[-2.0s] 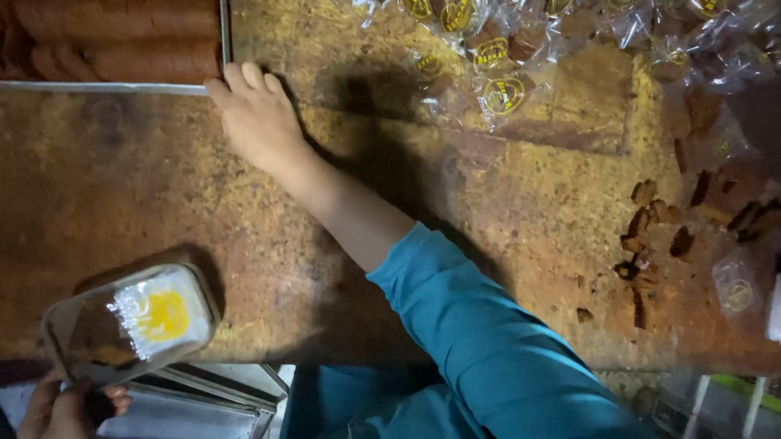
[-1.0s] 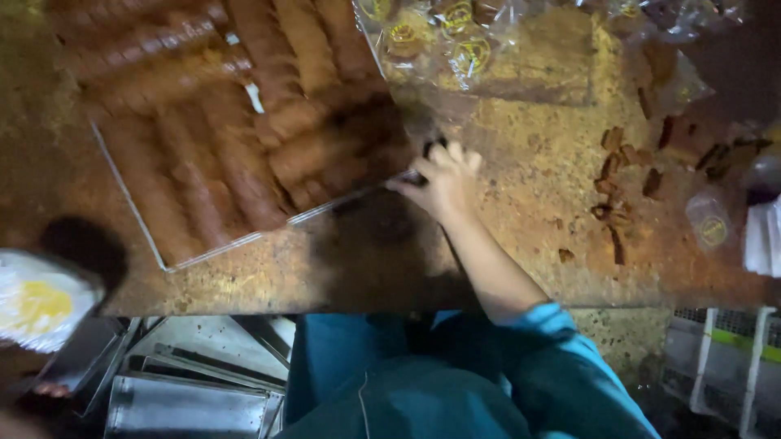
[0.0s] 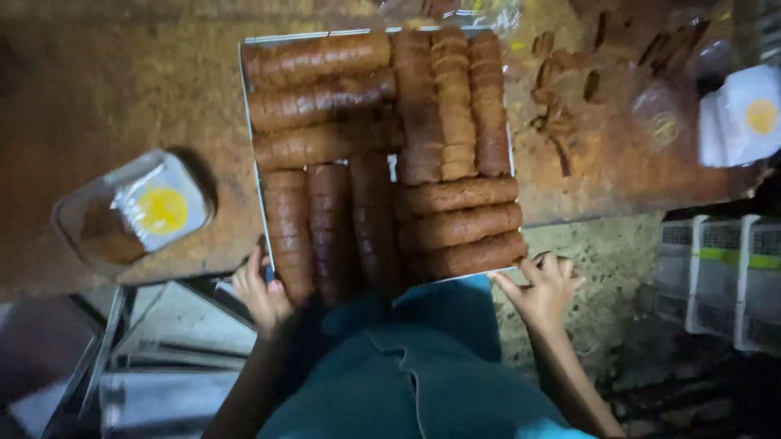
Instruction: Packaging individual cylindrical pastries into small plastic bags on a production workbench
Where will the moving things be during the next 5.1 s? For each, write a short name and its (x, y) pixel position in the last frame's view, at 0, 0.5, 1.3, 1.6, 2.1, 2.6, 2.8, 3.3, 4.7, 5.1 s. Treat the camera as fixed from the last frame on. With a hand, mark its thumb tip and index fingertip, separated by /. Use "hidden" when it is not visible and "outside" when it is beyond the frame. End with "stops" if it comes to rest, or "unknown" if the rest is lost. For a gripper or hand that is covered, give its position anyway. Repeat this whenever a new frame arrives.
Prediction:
metal tray of pastries: (382, 161) (392, 142) (395, 126) stops
clear plastic tub of bags: (132, 212) (132, 212) (147, 201) (210, 213) (221, 203) stops
brown pastry slice: hidden hidden (398, 126) (432, 152) (378, 152) (348, 160) (343, 172) (343, 201) hidden hidden
clear bag with yellow logo: hidden hidden hidden (236, 203) (257, 196) (267, 200) (300, 210) (297, 153) hidden hidden
clear bag with yellow logo: hidden hidden hidden hidden hidden hidden hidden hidden (260, 198) (268, 156)
left hand: (273, 285)/(257, 247) (287, 276)/(276, 252) (178, 223)/(175, 225) (271, 219)/(264, 220) (278, 201)/(276, 195) (286, 200)/(287, 192) (314, 199)/(321, 180) (321, 200)/(336, 175) (275, 212)/(289, 170) (275, 196)/(262, 147)
right hand: (493, 277)/(521, 273) (525, 228)/(531, 236) (393, 145)/(407, 133) (452, 135)/(442, 131) (383, 165)/(398, 153) (351, 175)/(374, 156) (352, 191)/(382, 166) (350, 201)/(336, 176) (291, 211)/(304, 170) (305, 218)/(274, 181)

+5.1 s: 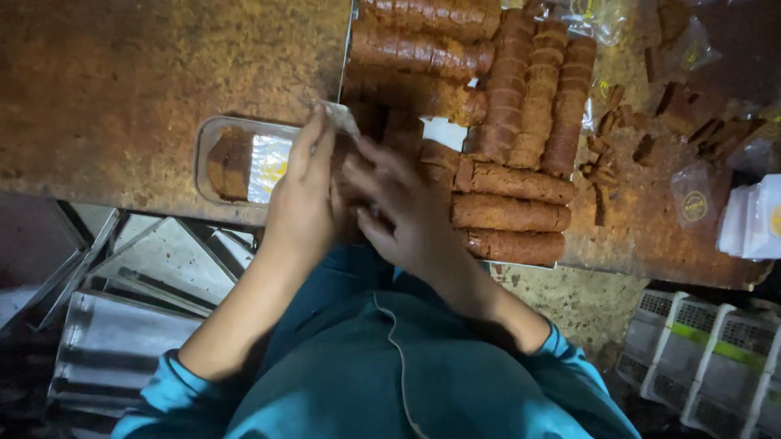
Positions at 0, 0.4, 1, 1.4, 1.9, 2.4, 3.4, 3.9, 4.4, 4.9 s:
brown pastry slice: (347, 180) (388, 203) hidden hidden hidden hidden hidden hidden hidden hidden
clear bag with yellow logo: (338, 132) (383, 194) hidden hidden hidden hidden hidden hidden hidden hidden
brown pastry slice: hidden hidden (449, 114) (335, 154) (322, 172) (373, 182) hidden hidden hidden hidden
clear bag with yellow logo: hidden hidden (300, 181) (303, 185) (300, 165) (335, 143) hidden hidden hidden hidden
brown pastry slice: hidden hidden hidden hidden hidden hidden (356, 172) (391, 186) hidden hidden
clear bag with yellow logo: hidden hidden hidden hidden hidden hidden (317, 184) (382, 158) hidden hidden
brown pastry slice: hidden hidden hidden hidden hidden hidden hidden hidden (427, 132) (379, 190)
clear bag with yellow logo: hidden hidden hidden hidden hidden hidden hidden hidden (298, 172) (361, 164)
left hand: (329, 173)/(332, 120) (390, 224)/(393, 198) (316, 181)/(316, 168) (306, 188)/(301, 174) (311, 189)/(318, 142) (345, 208)/(365, 178) (340, 192)/(353, 152) (381, 224)/(401, 198) (323, 193)/(315, 186) (361, 188)/(383, 156)
right hand: (357, 204)/(343, 159) (411, 192)/(378, 173) (441, 125)/(465, 90) (335, 169)/(366, 139) (328, 190)/(314, 162) (366, 173)/(368, 151) (352, 188)/(378, 161) (400, 175)/(376, 153) (428, 144)/(425, 117) (378, 183)/(370, 165)

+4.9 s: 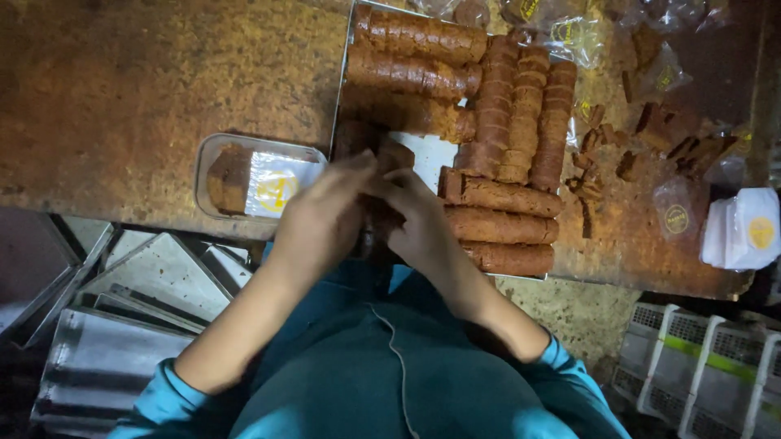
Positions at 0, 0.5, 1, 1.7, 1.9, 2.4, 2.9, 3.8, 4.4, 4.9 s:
brown pastry slice: (373, 201) (398, 165) (354, 196) hidden hidden hidden hidden hidden hidden hidden
clear bag with yellow logo: (356, 177) (379, 136) (344, 193) hidden hidden hidden hidden hidden hidden hidden
brown pastry slice: hidden hidden hidden (394, 144) (409, 125) (348, 181) hidden hidden hidden hidden
clear bag with yellow logo: hidden hidden hidden (287, 181) (284, 182) (317, 129) hidden hidden hidden hidden
brown pastry slice: hidden hidden hidden hidden hidden hidden hidden (340, 189) (396, 181) hidden
clear bag with yellow logo: hidden hidden hidden hidden hidden hidden (286, 183) (334, 167) (396, 165) hidden
left hand: (356, 200)/(377, 170) (380, 231)/(401, 225) (366, 211)/(352, 182) (317, 198)/(308, 196) (305, 204)/(304, 194) (323, 188)/(335, 146) (318, 216)/(312, 209) (335, 202)/(350, 164) (347, 212)/(361, 197) (308, 212)/(314, 204)
right hand: (372, 195)/(364, 178) (413, 190)/(424, 178) (387, 217)/(389, 202) (395, 153)/(397, 129) (428, 113)/(421, 103) (353, 205)/(358, 142) (438, 119)/(450, 80) (359, 213)/(352, 206) (412, 138)/(411, 96) (379, 150)/(353, 124)

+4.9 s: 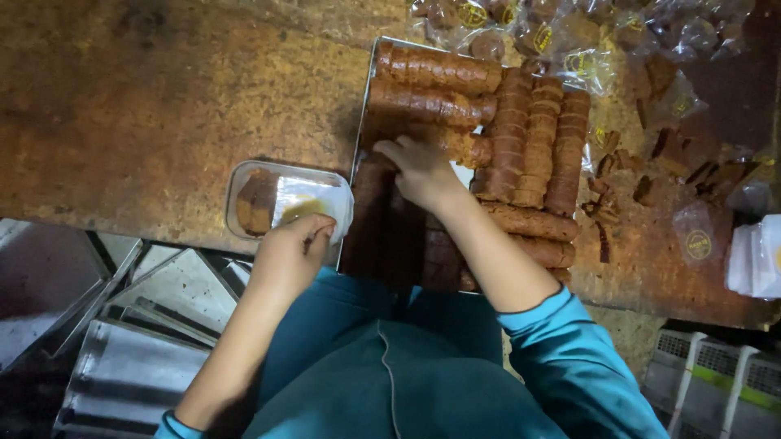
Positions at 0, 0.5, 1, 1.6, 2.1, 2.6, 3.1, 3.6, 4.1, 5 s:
brown pastry slice: (381, 165) (365, 209) (404, 229) hidden hidden hidden hidden hidden hidden hidden
clear bag with yellow logo: (312, 210) (358, 202) (400, 219) hidden hidden hidden hidden hidden hidden hidden
brown pastry slice: hidden hidden hidden (409, 167) (381, 211) hidden hidden hidden hidden hidden
clear bag with yellow logo: hidden hidden hidden (315, 210) (357, 167) hidden hidden hidden hidden hidden
brown pastry slice: hidden hidden hidden hidden hidden (371, 181) (348, 207) (418, 202) hidden hidden
clear bag with yellow logo: hidden hidden hidden hidden hidden (318, 209) (328, 217) (415, 192) hidden hidden
brown pastry slice: hidden hidden hidden hidden hidden hidden hidden hidden (412, 184) (389, 206)
clear bag with yellow logo: hidden hidden hidden hidden hidden hidden hidden hidden (317, 211) (376, 206)
left hand: (332, 233)/(337, 226) (361, 225)/(376, 184) (394, 247)/(403, 224) (330, 233)/(335, 224) (358, 219)/(375, 188) (348, 228)/(340, 232) (348, 226)/(359, 193) (370, 234)/(384, 220) (332, 229)/(333, 223) (393, 269)/(412, 253)
right hand: (400, 175)/(376, 151) (382, 231)/(371, 216) (398, 203)/(385, 185) (405, 174)/(400, 150) (380, 226)/(373, 186) (368, 174)/(360, 160) (359, 221)/(348, 217) (429, 169)/(426, 136) (416, 178)/(426, 160) (388, 198)/(397, 169)

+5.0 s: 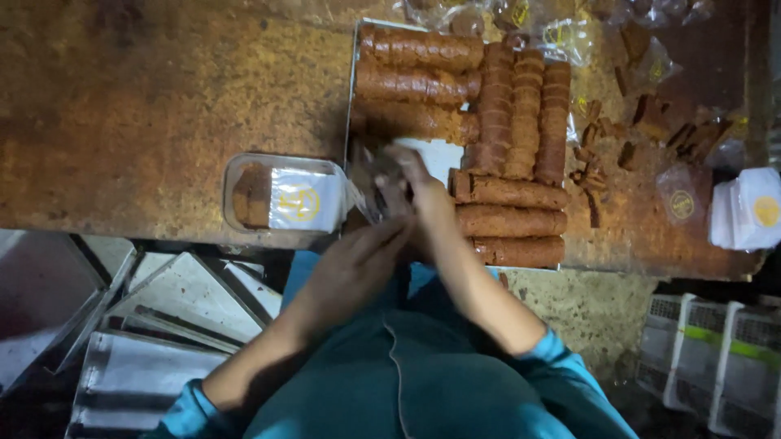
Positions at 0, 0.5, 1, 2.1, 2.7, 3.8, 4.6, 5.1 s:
clear bag with yellow logo: hidden (308, 196) (327, 195) hidden hidden hidden hidden hidden
brown pastry slice: hidden hidden hidden (395, 179) (366, 195) hidden hidden hidden
clear bag with yellow logo: hidden hidden hidden (311, 198) (352, 160) hidden hidden hidden
brown pastry slice: hidden hidden hidden hidden hidden hidden (370, 187) (355, 179)
clear bag with yellow logo: hidden hidden hidden hidden hidden hidden (307, 199) (330, 189)
left hand: (392, 243)/(410, 225) (334, 207)/(332, 202) (328, 208)/(344, 181) (326, 210)/(330, 203) (354, 187)/(356, 148) (349, 203)/(357, 169) (336, 224)/(331, 212) (338, 198)/(354, 161)
right hand: (381, 176)/(387, 147) (358, 154)/(377, 134) (372, 160)/(384, 130) (402, 166)/(402, 154) (382, 198)/(358, 176) (381, 183)/(387, 149) (363, 192)/(363, 168) (354, 196)/(365, 167)

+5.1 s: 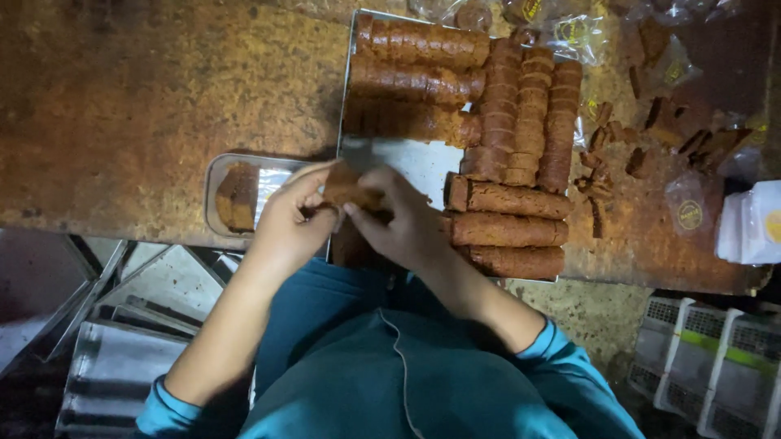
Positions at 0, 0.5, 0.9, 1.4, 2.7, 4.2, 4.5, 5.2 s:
brown pastry slice: (349, 188) (417, 137) hidden hidden hidden hidden hidden hidden
clear bag with yellow logo: (322, 198) (405, 141) hidden hidden hidden hidden hidden hidden
clear bag with yellow logo: hidden hidden (302, 200) (333, 163) hidden hidden hidden hidden
clear bag with yellow logo: hidden hidden hidden hidden hidden hidden (301, 202) (336, 209)
left hand: (330, 207)/(348, 168) (349, 205)/(358, 185) (322, 213)/(323, 207) (331, 204)/(350, 164) (369, 207)/(382, 169) (398, 233)/(409, 211) (321, 215)/(330, 211) (348, 228)/(356, 183)
right hand: (347, 205)/(360, 175) (427, 151)/(445, 106) (359, 185)/(356, 171) (349, 219)/(353, 166) (380, 222)/(379, 175) (389, 190)/(380, 149) (444, 199)/(444, 166) (384, 201)/(407, 164)

